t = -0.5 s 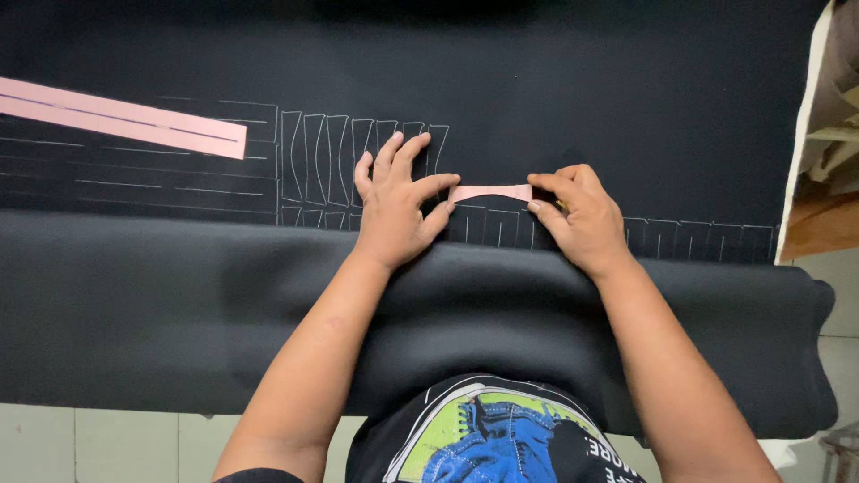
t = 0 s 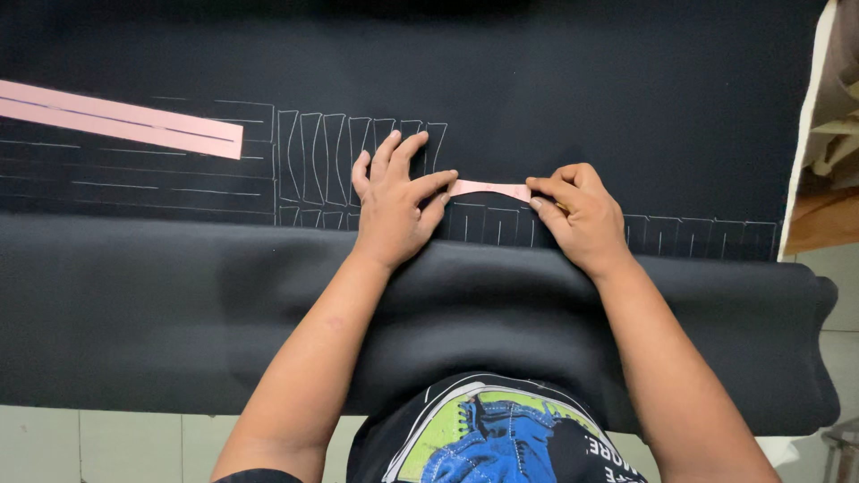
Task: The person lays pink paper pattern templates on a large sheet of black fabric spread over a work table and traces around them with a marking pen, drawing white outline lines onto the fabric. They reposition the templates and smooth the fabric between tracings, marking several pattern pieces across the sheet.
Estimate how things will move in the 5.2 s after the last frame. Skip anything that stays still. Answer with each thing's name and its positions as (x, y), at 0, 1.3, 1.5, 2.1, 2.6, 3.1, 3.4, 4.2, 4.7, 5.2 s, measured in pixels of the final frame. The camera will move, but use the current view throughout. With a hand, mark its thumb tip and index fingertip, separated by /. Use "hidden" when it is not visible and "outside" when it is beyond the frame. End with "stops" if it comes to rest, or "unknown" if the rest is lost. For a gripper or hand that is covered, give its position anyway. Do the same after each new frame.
small curved pink paper template: (490, 188) (495, 187) (492, 185) (464, 187) (464, 185) (488, 184) (498, 183) (532, 194) (530, 190) (527, 187)
thin gold marking pen: (560, 205) (556, 202) (553, 201) hidden hidden (511, 171) (553, 179) (557, 200) (533, 193) (482, 200)
left hand: (449, 196)/(453, 178) (480, 213)/(485, 190) (494, 223)/(494, 188) (522, 240)/(512, 197) (521, 239)/(513, 196) (518, 234)/(509, 190) (505, 219)/(502, 195) (522, 189)/(519, 192) (543, 157)/(531, 178) (544, 147)/(518, 181)
right hand: (533, 203)/(531, 182) (533, 199)/(535, 183) (532, 197)/(534, 183) (462, 164)/(463, 166) (454, 166)/(457, 167) (502, 174)/(501, 171) (543, 180)/(546, 177) (543, 200)/(546, 198) (517, 194)/(522, 193) (475, 204)/(467, 191)

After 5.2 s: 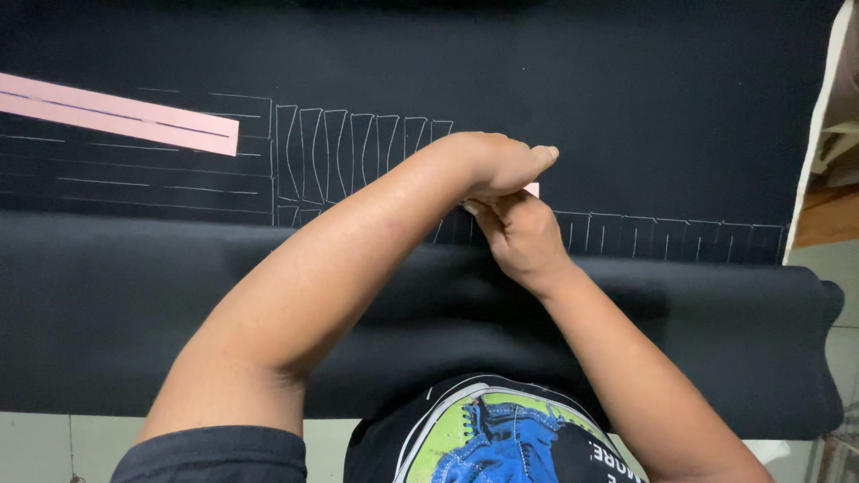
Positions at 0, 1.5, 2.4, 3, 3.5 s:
small curved pink paper template: (532, 189) (499, 161) stops
thin gold marking pen: (486, 204) (549, 162) stops
left hand: (551, 150)/(522, 183) (437, 164)/(445, 143) (347, 159)/(340, 131) (410, 167)/(411, 139) (454, 195)/(457, 179)
right hand: (478, 207)/(470, 195) (528, 162)/(538, 157) (528, 154)/(540, 156) stops

